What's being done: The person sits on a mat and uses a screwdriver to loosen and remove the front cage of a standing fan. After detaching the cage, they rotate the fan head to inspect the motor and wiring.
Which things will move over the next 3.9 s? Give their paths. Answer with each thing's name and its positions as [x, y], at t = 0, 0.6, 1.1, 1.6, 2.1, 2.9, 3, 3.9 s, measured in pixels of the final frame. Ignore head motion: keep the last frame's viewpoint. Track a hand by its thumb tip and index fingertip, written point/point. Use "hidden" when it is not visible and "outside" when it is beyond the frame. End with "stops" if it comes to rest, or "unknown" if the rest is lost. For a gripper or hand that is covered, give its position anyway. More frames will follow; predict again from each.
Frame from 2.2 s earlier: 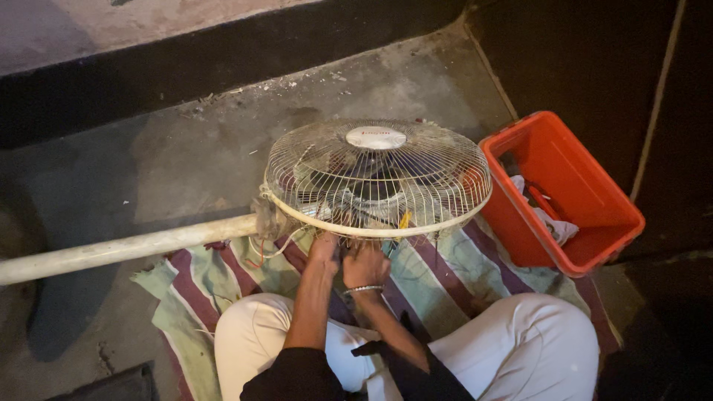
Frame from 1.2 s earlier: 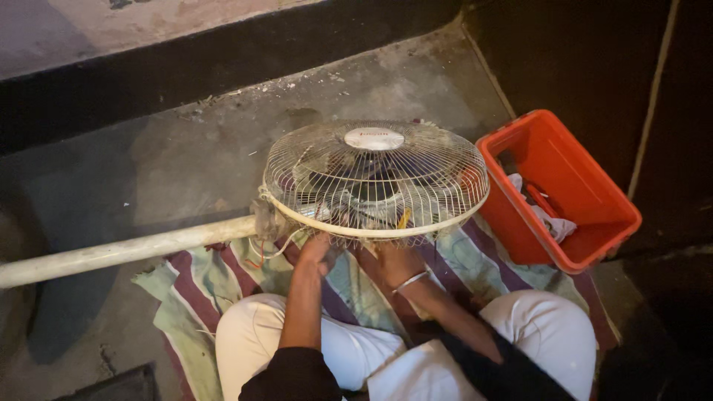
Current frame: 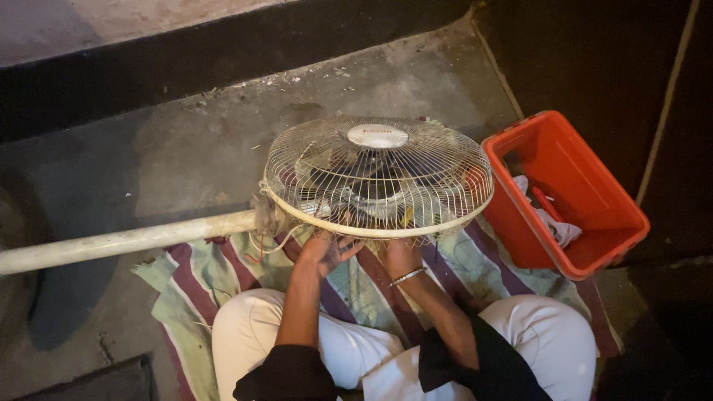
left hand: [341, 219]/[347, 216] [336, 220]/[344, 215] [334, 220]/[341, 222] [340, 230]/[342, 223] [348, 226]/[349, 220] [339, 225]/[325, 214] [340, 225]/[331, 214] [339, 220]/[349, 221]
right hand: [379, 238]/[381, 233] [374, 243]/[380, 235] [379, 242]/[381, 230] [371, 238]/[376, 233] [370, 238]/[379, 227] [352, 239]/[359, 235] [351, 239]/[357, 240] [353, 255]/[353, 254]

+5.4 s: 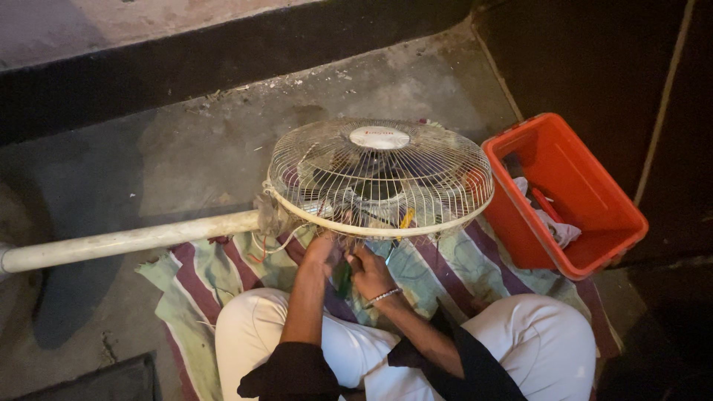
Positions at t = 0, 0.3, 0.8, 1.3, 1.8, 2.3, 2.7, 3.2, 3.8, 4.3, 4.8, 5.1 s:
green-handled screwdriver: [346, 276] [353, 273] hidden hidden hidden hidden hidden hidden hidden [387, 248] [355, 273] [364, 255]
left hand: [343, 219]/[351, 221] [342, 219]/[349, 220] [338, 222]/[347, 219] [341, 222]/[347, 220] [337, 224]/[347, 225] [340, 217]/[348, 223] [339, 221]/[346, 223] [343, 222]/[351, 222] [340, 221]/[351, 226] [337, 225]/[344, 225] [326, 219]/[337, 219] [327, 219]/[337, 218]
right hand: [350, 260]/[354, 260] [356, 253]/[355, 249] [390, 244]/[392, 240] [396, 236]/[397, 234] [396, 240]/[396, 234] [394, 244]/[394, 236] [398, 239]/[401, 236] [375, 244]/[391, 235] [402, 240]/[402, 237] [385, 261]/[396, 257] [355, 254]/[362, 263] [358, 258]/[368, 251]

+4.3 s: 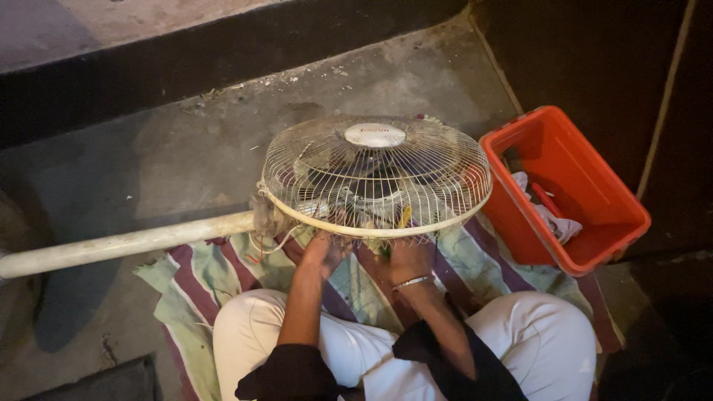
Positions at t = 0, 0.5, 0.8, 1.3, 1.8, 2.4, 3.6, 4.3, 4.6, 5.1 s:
green-handled screwdriver: [384, 248] [352, 273] [361, 255] [353, 266] [366, 269] hidden hidden hidden hidden hidden
left hand: [334, 225]/[341, 225] [324, 220]/[334, 219] [324, 219]/[334, 218] [338, 221]/[348, 222] [335, 218]/[350, 217] [333, 212]/[342, 218] [336, 212]/[337, 211] [338, 213]/[332, 204] [331, 218]/[321, 211] [316, 220]/[310, 215]
right hand: [383, 261]/[393, 257] [353, 255]/[359, 263] [355, 259]/[365, 251] [355, 251]/[364, 243] [368, 249]/[370, 243] [373, 234]/[395, 225] [382, 260]/[396, 258] [397, 250]/[394, 245] [398, 263]/[397, 259] [372, 240]/[368, 246]

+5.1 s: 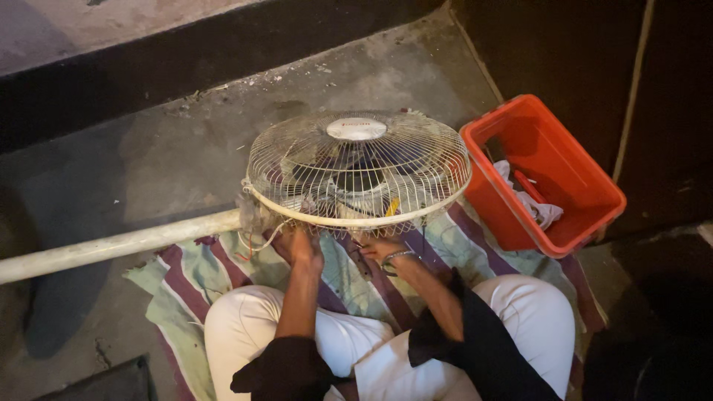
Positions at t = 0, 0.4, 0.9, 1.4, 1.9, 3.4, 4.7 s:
left hand: [300, 217]/[294, 212] [292, 218]/[293, 212] [287, 224]/[290, 221] [267, 221]/[255, 232] [253, 235]/[255, 236] [290, 213]/[300, 205] [290, 220]/[294, 213]
right hand: [356, 234]/[353, 240] [365, 232]/[356, 237] [364, 228]/[357, 232] [364, 228]/[357, 233] [355, 229]/[353, 241] [448, 198]/[421, 186] [364, 260]/[397, 194]

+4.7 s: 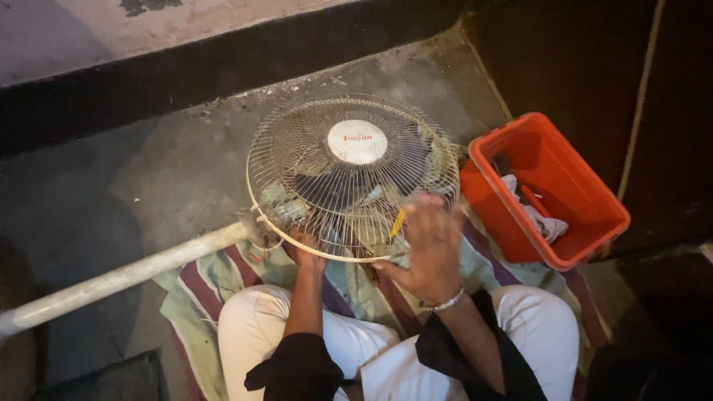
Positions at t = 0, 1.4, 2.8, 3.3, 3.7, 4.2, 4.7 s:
right hand: [373, 265]/[407, 202] [481, 221]/[446, 223] [435, 207]/[418, 204] [440, 207]/[423, 206] [444, 204]/[425, 204] [455, 207]/[436, 209] [455, 206]/[426, 209]

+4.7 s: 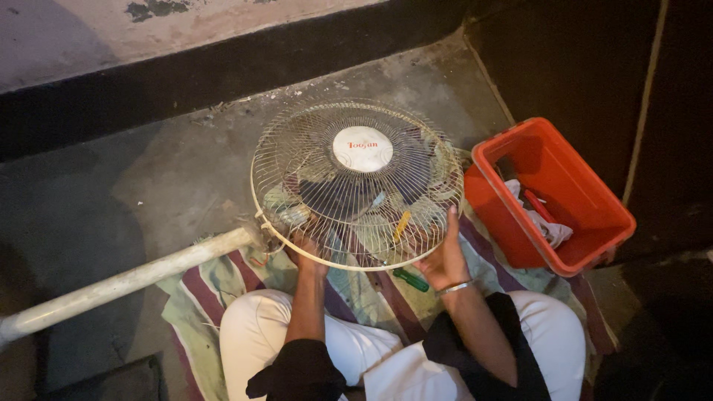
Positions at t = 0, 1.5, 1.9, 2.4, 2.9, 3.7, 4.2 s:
white standing fan with wire cage: [356, 186] [358, 175] [364, 178] [362, 174] [362, 174] [367, 171] [361, 184]
left hand: [300, 226]/[311, 216] [305, 221]/[289, 213] [304, 221]/[299, 211] [299, 218]/[291, 204] [301, 214]/[289, 202] [301, 216]/[297, 210] [289, 208]/[274, 191]
right hand: [454, 209]/[425, 212] [386, 235]/[424, 207] [387, 244]/[403, 200] [410, 222]/[411, 210] [402, 231]/[408, 228] [385, 251]/[380, 250] [367, 242]/[397, 187]

